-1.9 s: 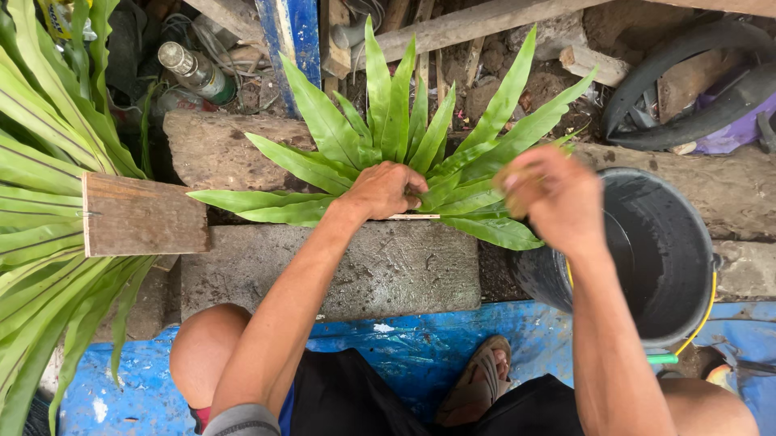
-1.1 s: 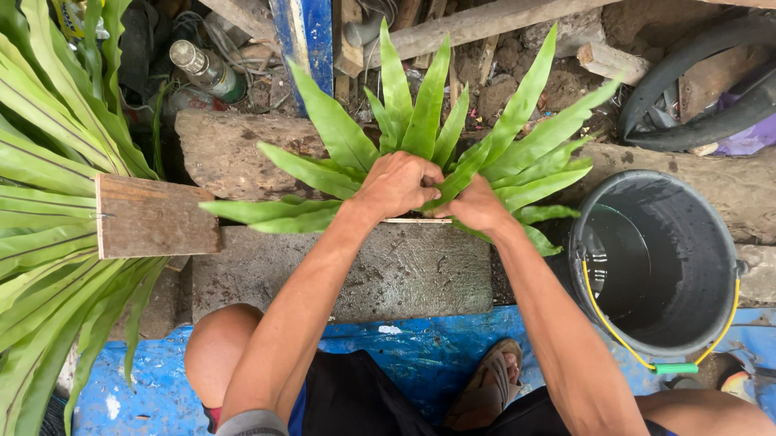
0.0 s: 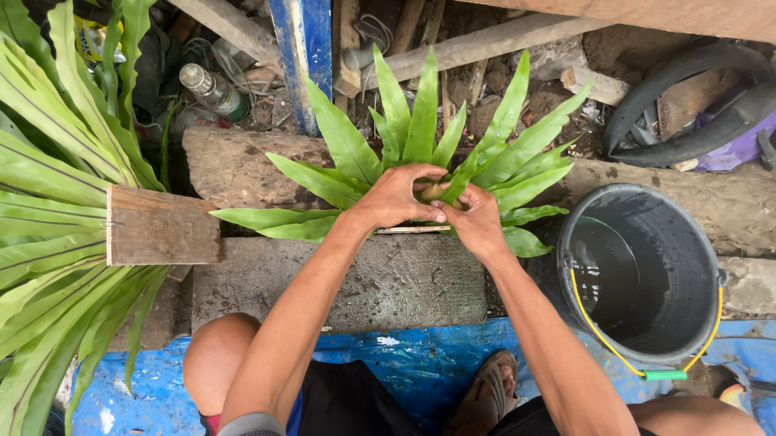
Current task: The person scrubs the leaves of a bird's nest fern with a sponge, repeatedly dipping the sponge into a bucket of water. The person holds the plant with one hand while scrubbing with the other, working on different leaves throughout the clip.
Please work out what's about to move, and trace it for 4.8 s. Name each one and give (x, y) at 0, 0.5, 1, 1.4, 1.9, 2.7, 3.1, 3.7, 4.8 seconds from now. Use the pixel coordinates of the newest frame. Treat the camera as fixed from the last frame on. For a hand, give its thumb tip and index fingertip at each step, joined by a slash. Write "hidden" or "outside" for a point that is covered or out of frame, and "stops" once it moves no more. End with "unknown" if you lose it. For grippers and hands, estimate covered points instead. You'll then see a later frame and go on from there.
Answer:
small bird's nest fern on wooden board: (420, 163) (420, 164) (421, 168) (435, 175) (450, 173) (441, 160) (436, 159) (436, 164) (431, 170)
yellow-brown sponge: (432, 190) (454, 175) (594, 136) (654, 254) (622, 272) (582, 283) (579, 280) (598, 231) hidden
left hand: (442, 221)/(443, 170) (444, 207)/(437, 191) (444, 202)/(437, 192) (425, 251)/(424, 231) (472, 219)/(481, 197) (467, 214)/(471, 189) (460, 212)/(464, 197) (449, 209)/(445, 200) (448, 214)/(444, 205)
right hand: (435, 203)/(436, 190) (453, 187)/(457, 174) (593, 138)/(601, 119) (644, 255)/(653, 246) (616, 280)/(621, 264) (580, 297)/(578, 279) (579, 299)/(574, 278) (596, 240)/(603, 223) (440, 207)/(455, 204)

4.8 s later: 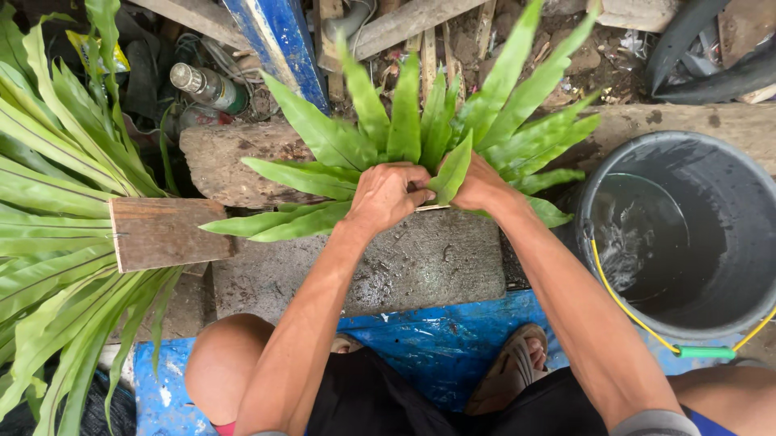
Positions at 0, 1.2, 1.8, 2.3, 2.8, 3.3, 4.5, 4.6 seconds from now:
small bird's nest fern on wooden board: (412, 149) (415, 142) (418, 138) (420, 145) (415, 150) (407, 160) (410, 165) (408, 166)
yellow-brown sponge: hidden (441, 171) (489, 144) (523, 130) (663, 237) (624, 218) (421, 215) (435, 198)
left hand: (430, 196)/(426, 187) (455, 188)/(449, 164) (461, 186)/(456, 175) (461, 196)/(457, 180) (457, 180)/(437, 185) (457, 178)/(444, 183) (462, 169)/(451, 182) (459, 166)/(453, 178)
right hand: (430, 187)/(447, 182) (448, 184)/(447, 177) (485, 153)/(483, 143) (512, 139)/(515, 123) (667, 243)/(659, 235) (630, 228)/(633, 205) (432, 212)/(439, 204) (434, 199)/(446, 193)

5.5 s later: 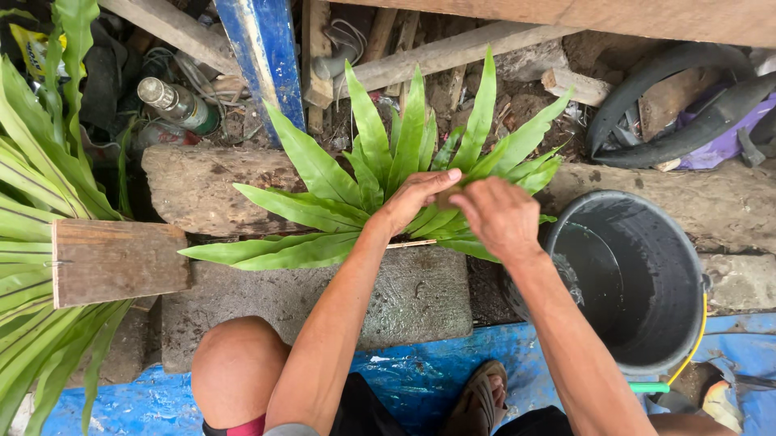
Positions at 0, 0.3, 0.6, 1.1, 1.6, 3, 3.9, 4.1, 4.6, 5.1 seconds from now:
small bird's nest fern on wooden board: (403, 182) (404, 180) (403, 177) (402, 176) (407, 179) (419, 177) (416, 173) (420, 167) (408, 160) (386, 196)
yellow-brown sponge: (458, 192) (469, 183) (477, 188) (505, 170) (618, 127) (577, 274) (578, 276) (573, 273) (568, 273) (565, 271)
left hand: (455, 175)/(461, 178) (463, 200)/(473, 179) (463, 212)/(472, 196) (458, 215)/(473, 190) (456, 200)/(458, 176) (468, 283)/(467, 271) (465, 225)/(395, 215) (471, 236)/(400, 219) (438, 242)/(379, 214) (382, 255)/(318, 188)
right hand: (453, 198)/(474, 196) (468, 184)/(488, 178) (462, 202)/(468, 177) (485, 175)/(512, 121) (596, 129)/(641, 85) (588, 284)/(573, 268) (586, 293)/(572, 271) (581, 290)/(569, 268) (576, 290)/(562, 270) (570, 287)/(561, 268)

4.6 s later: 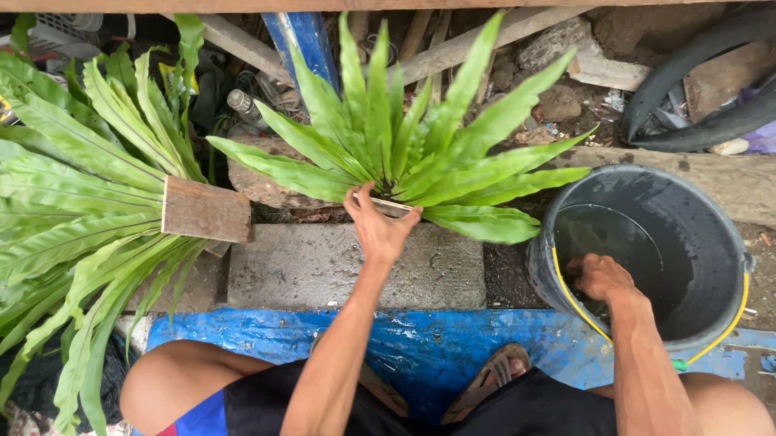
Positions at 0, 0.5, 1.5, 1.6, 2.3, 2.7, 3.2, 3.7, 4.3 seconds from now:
small bird's nest fern on wooden board: (398, 148) (378, 174) (388, 192) (385, 191) (386, 196) (377, 197) (375, 201) (371, 208) (375, 211)
yellow-brown sponge: (574, 268) (574, 269) hidden hidden (419, 250) (386, 275) hidden hidden (388, 315)
left hand: (416, 210)/(368, 184) (365, 213)/(326, 163) (399, 231)/(375, 201) (396, 257)/(386, 252) (407, 274)/(393, 259) (387, 283)/(377, 262) (389, 292)/(371, 268) (346, 290)/(365, 265) (349, 296)/(374, 272)
right hand: (581, 284)/(569, 266) (578, 283)/(571, 266) (579, 283)/(583, 269) (584, 278)/(582, 258) (420, 260)/(410, 245) (398, 281)/(387, 272) (379, 264)/(369, 258) (383, 286)/(378, 285) (398, 312)/(390, 312)

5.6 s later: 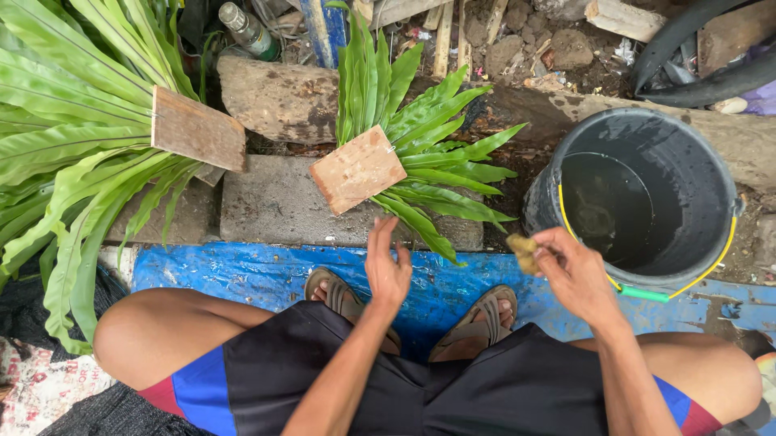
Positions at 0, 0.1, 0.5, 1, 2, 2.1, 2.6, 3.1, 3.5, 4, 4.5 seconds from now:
small bird's nest fern on wooden board: (400, 145) (400, 148) (405, 142) (404, 126) (417, 126) (417, 123) (413, 115) (408, 119) (411, 126) (411, 128) (420, 97)
yellow-brown sponge: (524, 252) (507, 270) (436, 274) hidden hidden hidden hidden (511, 116) (511, 223) (452, 257) (453, 253)
left hand: (399, 245)/(394, 219) (402, 236)/(411, 213) (423, 200)/(415, 199) (431, 165)/(410, 172) (457, 157)/(461, 141) (463, 159)/(458, 135) (477, 155)/(477, 119) (445, 169)/(481, 118) (438, 188)/(444, 155) (412, 161)/(431, 144) (389, 152)/(420, 131)
right hand: (538, 250)/(535, 243) (518, 266)/(514, 256) (439, 266)/(437, 261) (398, 175)/(393, 182) (451, 169)/(441, 169) (451, 169)/(444, 166) (482, 146)/(479, 135) (519, 122)/(517, 107) (521, 222)/(514, 212) (459, 256)/(454, 245) (460, 258)/(453, 247)

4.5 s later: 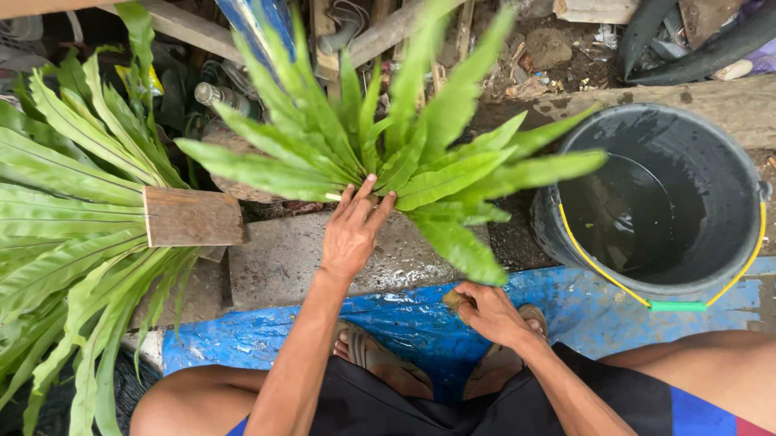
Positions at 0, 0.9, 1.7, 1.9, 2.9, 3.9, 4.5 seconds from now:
small bird's nest fern on wooden board: (388, 157) (419, 141) (425, 145) (422, 149) (407, 139) (397, 137) (387, 134)
yellow-brown sponge: (457, 300) (458, 305) (620, 221) (596, 226) (380, 187) (374, 179) (347, 158)
left hand: (368, 217)/(393, 193) (440, 196)/(441, 177) (419, 223)/(421, 210) (392, 213)/(383, 197) (360, 161)/(371, 184) (352, 157)/(372, 165) (341, 157)/(347, 140)
right hand: (465, 305)/(457, 293) (464, 305)/(457, 291) (627, 221)/(623, 211) (603, 236)/(589, 220) (391, 180)/(388, 178) (381, 170)/(381, 170) (359, 153)/(352, 144)

